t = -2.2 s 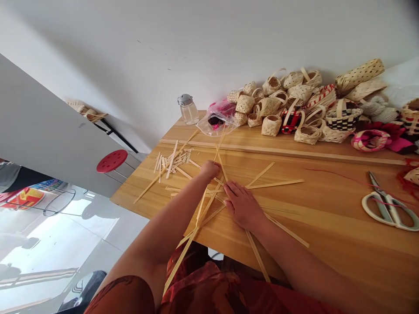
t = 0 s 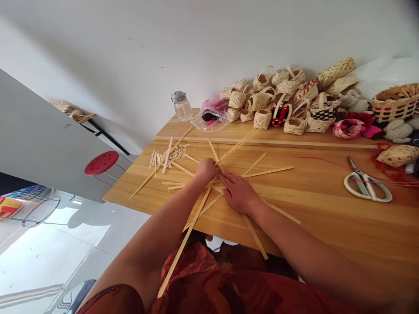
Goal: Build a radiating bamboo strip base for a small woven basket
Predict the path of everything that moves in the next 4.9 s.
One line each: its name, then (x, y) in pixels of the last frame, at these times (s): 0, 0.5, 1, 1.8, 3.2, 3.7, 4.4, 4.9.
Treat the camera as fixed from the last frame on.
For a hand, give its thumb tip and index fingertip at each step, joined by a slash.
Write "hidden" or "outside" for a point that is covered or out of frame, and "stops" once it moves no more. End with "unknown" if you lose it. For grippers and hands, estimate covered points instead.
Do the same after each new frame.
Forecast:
pair of long bamboo strips: (215, 165) (217, 164) (217, 163) (214, 160) (160, 251) (184, 236) (183, 241) (182, 244)
wide flat bamboo strip: (192, 227) (192, 227) (201, 196) (202, 194) (198, 194) stops
left hand: (218, 169)/(216, 170) (217, 170)/(216, 169) (219, 172)/(218, 170) (217, 167)/(220, 165) (162, 261)/(153, 273) (178, 250)/(184, 236) (182, 251)/(187, 233) (181, 256)/(186, 237)

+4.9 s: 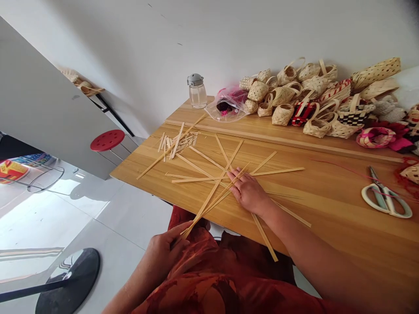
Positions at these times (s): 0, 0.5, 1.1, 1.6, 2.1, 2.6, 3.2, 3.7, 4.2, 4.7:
pair of long bamboo strips: (189, 229) (190, 229) (191, 228) (191, 227) (190, 226) (195, 225) (204, 233) (206, 235) (201, 223) (194, 219)
wide flat bamboo strip: (219, 181) (219, 181) (219, 181) (219, 181) (219, 181) (217, 190) (220, 196) stops
left hand: (187, 240)/(191, 223) (189, 236)/(196, 219) (190, 233)/(198, 217) (191, 231)/(201, 217) (188, 230)/(197, 219) (194, 233)/(203, 218) (209, 243)/(218, 228) (211, 245)/(218, 226) (203, 236)/(208, 226) (188, 231)/(193, 220)
right hand: (230, 187)/(227, 173) (231, 188)/(226, 173) (230, 187)/(226, 174) (232, 188)/(226, 173) (230, 187)/(226, 176) (234, 188)/(226, 172) (234, 187)/(222, 177) (234, 187)/(223, 177) (243, 172)/(234, 163) (268, 157)/(262, 154)

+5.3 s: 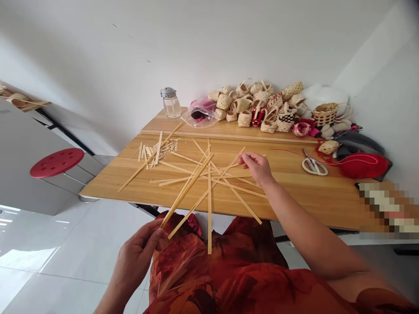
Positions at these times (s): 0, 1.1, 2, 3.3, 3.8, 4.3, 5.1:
pair of long bamboo strips: (170, 214) (165, 214) (164, 218) (159, 227) (155, 228) (145, 231) (156, 223)
left hand: (162, 229)/(164, 222) (161, 231)/(159, 225) (160, 229)/(160, 228) (159, 234)/(153, 238) (155, 234)/(151, 231) (148, 232)/(142, 232) (158, 228)/(153, 229)
right hand: (242, 154)/(239, 157) (210, 191)/(208, 173) (209, 189)/(209, 171) (210, 190)/(210, 174) (210, 189)/(210, 173) (210, 189)/(209, 171) (211, 185)/(210, 172)

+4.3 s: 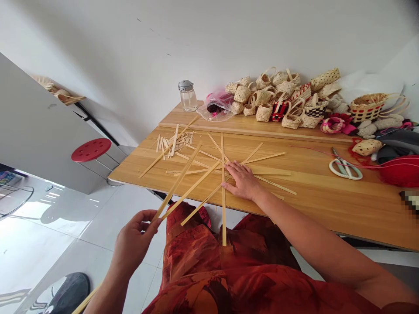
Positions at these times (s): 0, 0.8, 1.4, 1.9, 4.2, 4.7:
pair of long bamboo strips: (161, 215) (171, 210) (179, 211) (179, 211) (200, 169) (209, 171)
left hand: (164, 217)/(159, 217) (173, 215)/(168, 215) (178, 218)/(174, 218) (180, 217)/(177, 219) (203, 175)/(207, 176) (209, 176)/(213, 175)
right hand: (222, 184)/(223, 166) (224, 179)/(223, 166) (231, 161)/(229, 161) (235, 162)/(232, 162) unknown

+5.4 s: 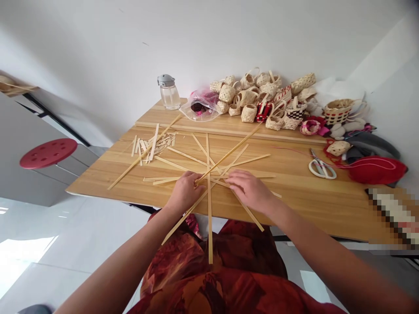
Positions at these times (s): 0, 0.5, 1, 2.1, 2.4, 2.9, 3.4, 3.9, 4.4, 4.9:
pair of long bamboo strips: (201, 179) (210, 179) (208, 178) (205, 181) stops
left hand: (202, 185)/(204, 177) (208, 186)/(212, 175) (209, 184)/(214, 177) (204, 186)/(209, 180) (203, 187)/(208, 178) (203, 186)/(207, 177) (202, 184)/(208, 178) (202, 184)/(209, 178) (204, 185)/(212, 179) (203, 186)/(213, 179)
right hand: (230, 186)/(221, 185) (223, 187)/(221, 178) (224, 184)/(219, 174) (216, 184)/(214, 171) (219, 182)/(215, 171) (224, 179)/(220, 173) (223, 180)/(223, 173) (219, 179)/(218, 173) (211, 178)/(209, 169) (210, 178)/(208, 172)

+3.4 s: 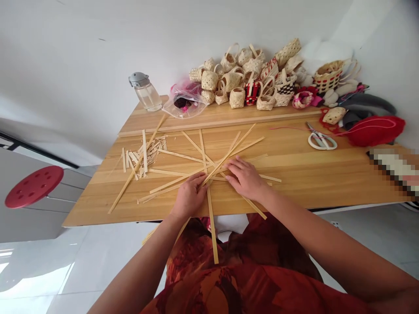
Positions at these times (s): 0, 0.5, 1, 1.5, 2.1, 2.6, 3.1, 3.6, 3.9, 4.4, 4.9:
pair of long bamboo strips: (207, 180) (204, 179) (205, 182) (206, 182) (208, 183) (208, 183) (205, 180) (198, 180) (186, 185) (177, 219) (170, 227)
left hand: (206, 184)/(211, 176) (205, 184)/(211, 177) (208, 185)/(215, 176) (208, 186)/(216, 177) (209, 187)/(217, 177) (210, 187)/(217, 177) (207, 185)/(212, 176) (200, 182)/(203, 178) (186, 193)/(188, 186) (178, 234)/(175, 223) (172, 240)/(167, 240)
right hand: (227, 175)/(224, 168) (222, 176)/(219, 169) (214, 176)/(209, 167) (213, 176)/(209, 170) (213, 176)/(209, 168) (214, 176)/(209, 166) (215, 176)/(214, 168) (216, 175)/(211, 164) (218, 175)/(211, 164) (218, 174)/(210, 165) (219, 186)/(215, 182)

